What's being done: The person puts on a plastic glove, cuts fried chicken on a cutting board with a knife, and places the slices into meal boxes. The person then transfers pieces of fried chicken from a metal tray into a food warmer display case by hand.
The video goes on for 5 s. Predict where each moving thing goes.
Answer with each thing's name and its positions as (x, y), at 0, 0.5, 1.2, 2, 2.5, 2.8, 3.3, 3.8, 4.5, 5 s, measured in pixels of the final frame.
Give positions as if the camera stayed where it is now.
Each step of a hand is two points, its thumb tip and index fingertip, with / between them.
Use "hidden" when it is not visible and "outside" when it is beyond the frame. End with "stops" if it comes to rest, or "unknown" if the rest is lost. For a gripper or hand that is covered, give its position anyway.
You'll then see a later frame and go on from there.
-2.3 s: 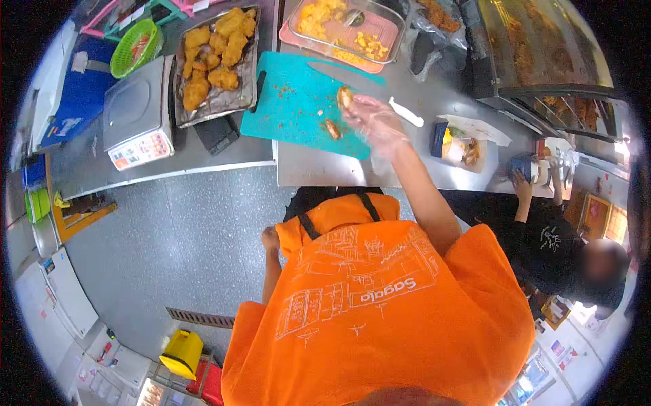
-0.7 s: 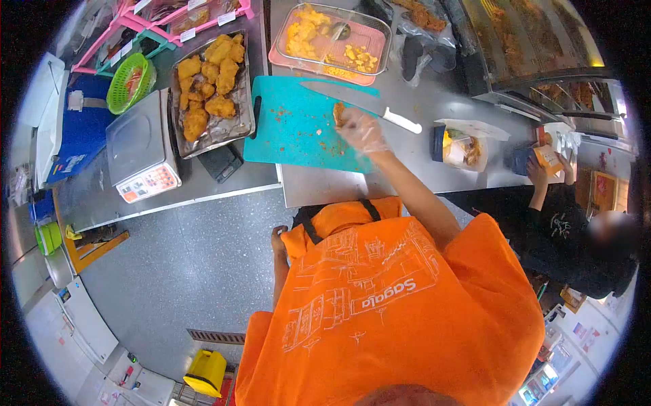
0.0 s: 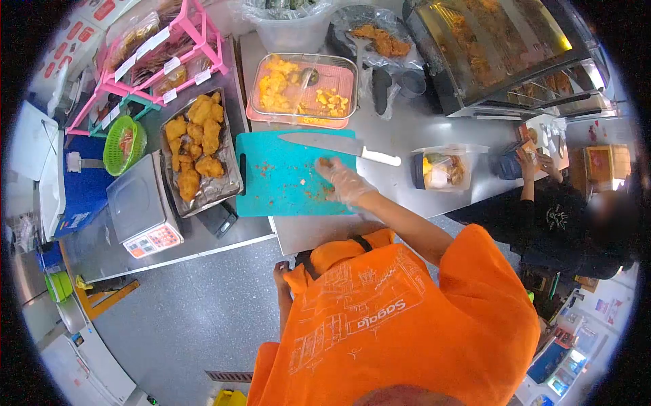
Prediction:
foil-lined metal tray: (202, 150) (202, 150) (202, 150) (199, 148) (208, 158) (271, 201) (409, 188) (416, 178) (436, 181) (436, 181)
brown fried chicken slice: (324, 163) (380, 92) hidden hidden hidden hidden hidden hidden hidden hidden
thin fried chicken slice: (357, 132) (382, 104) hidden hidden hidden hidden hidden hidden hidden hidden
sliding glass warmer door: hidden hidden hidden hidden hidden hidden (529, 87) (529, 87) (507, 67) (519, 84)
bunch of broad fried chicken pieces: (212, 133) (212, 133) (212, 133) (212, 133) (217, 130) (290, 172) (436, 184) (436, 172) (448, 171) (448, 171)
bunch of long fried chicken pieces: (201, 109) (201, 109) (201, 109) (201, 109) (191, 108) (257, 131) (439, 147) (436, 141) (457, 144) (457, 144)
bunch of small fried chicken pieces: (195, 133) (195, 133) (195, 133) (195, 133) (189, 140) (251, 172) (422, 164) (426, 159) (442, 160) (442, 160)
oval fried chicken piece: (188, 184) (188, 184) (188, 184) (188, 184) (197, 201) (268, 261) (393, 217) (415, 209) (424, 208) (424, 208)
knobbly fried chicken piece: (210, 166) (210, 166) (210, 166) (210, 166) (222, 170) (296, 223) (419, 219) (433, 207) (445, 207) (445, 207)
left hand: (289, 263)/(289, 263) (292, 268)/(292, 268) (299, 284)/(299, 284) (299, 289)/(298, 287) (308, 299)/(309, 297) (299, 285)/(300, 284) (303, 263)/(301, 263) (340, 256)/(339, 255) (361, 266)/(360, 267) (355, 264)/(352, 265)
right hand: (330, 185)/(319, 168) (379, 98)/(378, 83) (241, 177)/(241, 174) (229, 156)/(230, 158) (263, 168)/(266, 170) (344, 226)/(347, 212) (435, 242)/(433, 242) (449, 223)/(447, 224) (581, 72)/(582, 73) (590, 90)/(587, 93)

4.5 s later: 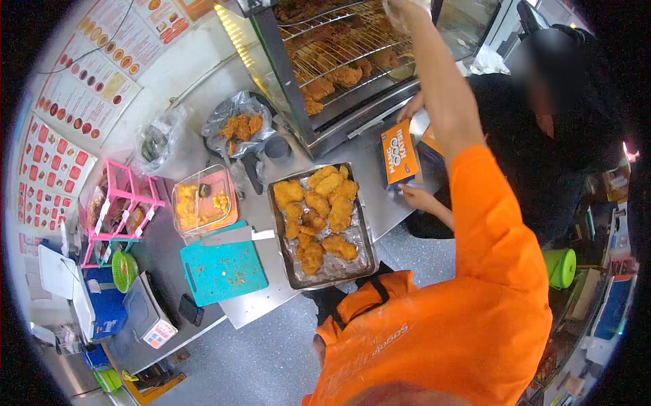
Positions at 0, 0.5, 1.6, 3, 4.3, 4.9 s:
foil-lined metal tray: (320, 225) (320, 225) (320, 225) (320, 225) (320, 225) (333, 239)
sliding glass warmer door: (351, 61) (365, 68) (431, 34) (455, 36) stops
bunch of broad fried chicken pieces: (341, 210) (341, 210) (341, 210) (341, 210) (355, 219) (350, 224)
left hand: (316, 323)/(318, 323) (307, 323)/(309, 323) (309, 328)/(312, 327) (300, 304)/(295, 300) (310, 297)/(306, 290) (310, 297)/(310, 293)
right hand: outside outside (345, 4)/(352, 13) (369, 237)/(375, 225) (356, 198)/(363, 187) (365, 239)/(369, 232)

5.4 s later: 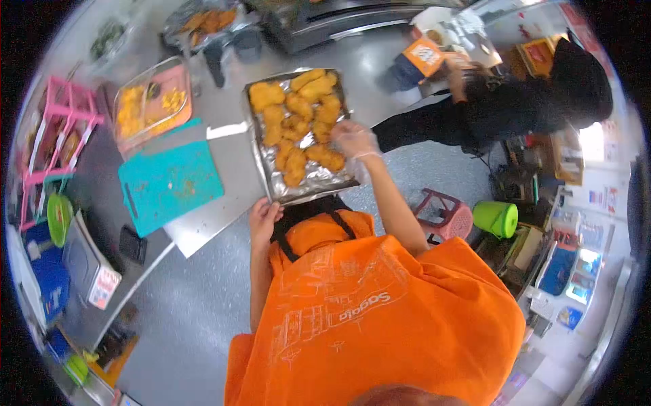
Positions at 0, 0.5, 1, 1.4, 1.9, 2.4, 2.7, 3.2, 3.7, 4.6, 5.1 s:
right hand: (335, 131)/(339, 126) (379, 105)/(409, 92) (331, 126)/(349, 94) (324, 129)/(324, 108) (315, 88)/(301, 73) (326, 115)/(321, 95) (331, 143)/(321, 117) (331, 143)/(322, 115) (336, 141)/(336, 128) (342, 158)/(347, 135) (336, 166)/(335, 141)

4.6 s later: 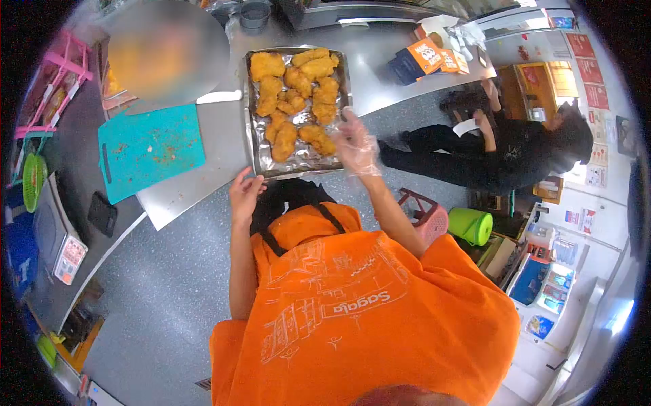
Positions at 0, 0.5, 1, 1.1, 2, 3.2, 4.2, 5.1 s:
foil-lined metal tray: (299, 110) (299, 112) (299, 109) (299, 110) (295, 111) (298, 108) (297, 107) (313, 101)
left hand: (261, 177)/(252, 168) (261, 176)/(254, 169) (262, 177)/(254, 168) (261, 177)/(253, 168) (262, 176)/(249, 166) (275, 179)/(260, 161) (288, 174)/(273, 170) (293, 166)/(278, 161)
right hand: (337, 136)/(346, 113) (331, 142)/(333, 117) (326, 112)/(323, 89) (325, 102)/(321, 82) (283, 98)/(290, 73) (319, 94)/(323, 95) outside (330, 61)/(323, 38)

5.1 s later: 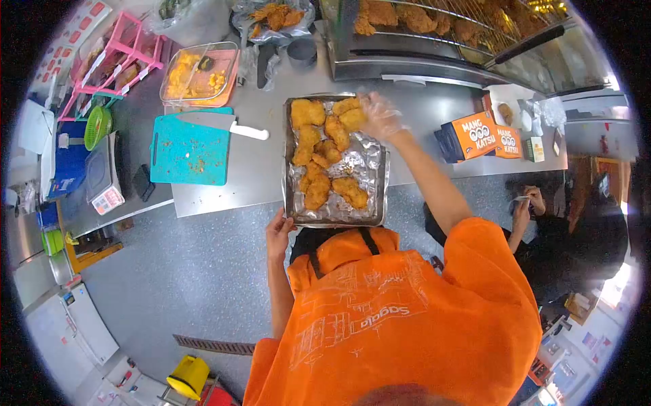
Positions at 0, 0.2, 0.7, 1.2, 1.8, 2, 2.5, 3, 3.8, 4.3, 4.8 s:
bunch of long fried chicken pieces: (351, 114) (353, 119) (435, 85) hidden hidden hidden hidden hidden hidden hidden hidden
bunch of small fried chicken pieces: (337, 133) (337, 133) (337, 133) (337, 133) (337, 133) (337, 133) (349, 120) (326, 141) (376, 123) hidden hidden
left hand: (292, 219)/(284, 208) (291, 219)/(285, 207) (291, 219)/(286, 206) (296, 222)/(287, 210) (298, 218)/(289, 209) (300, 215)/(294, 204) (297, 212)/(292, 198) (297, 213)/(293, 198) stops
right hand: (362, 124)/(360, 96) (358, 132)/(365, 104) (454, 89)/(446, 73) outside (514, 7)/(519, 5) (472, 50)/(468, 42) (347, 130)/(352, 120) (324, 161)/(323, 125) (378, 123)/(378, 115) (521, 100)/(524, 92) (514, 120)/(515, 111)

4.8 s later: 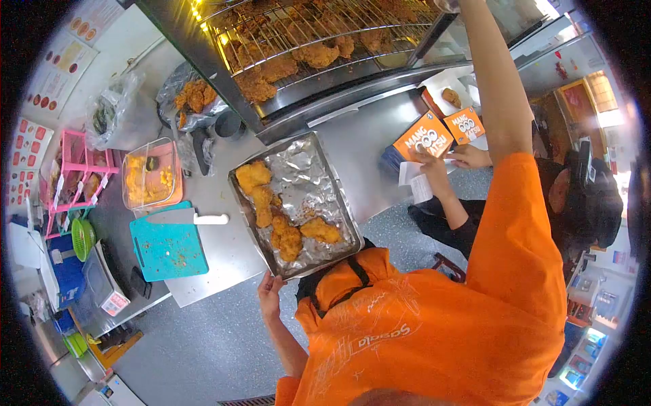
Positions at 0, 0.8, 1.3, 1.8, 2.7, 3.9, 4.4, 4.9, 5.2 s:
oval fried chicken piece: (290, 244) (290, 244) (290, 244) (290, 244) (311, 214) hidden hidden hidden hidden
knobbly fried chicken piece: (320, 230) (320, 230) (320, 230) (302, 228) (320, 205) stops
left hand: (279, 277)/(271, 268) (279, 277)/(273, 267) (283, 276)/(279, 267) (287, 277)/(285, 267) stops
right hand: (444, 122)/(445, 108) outside (336, 159)/(332, 143) (295, 258)/(302, 224) (314, 228)/(329, 201) outside outside (340, 180)/(342, 155) (317, 215)/(324, 197)

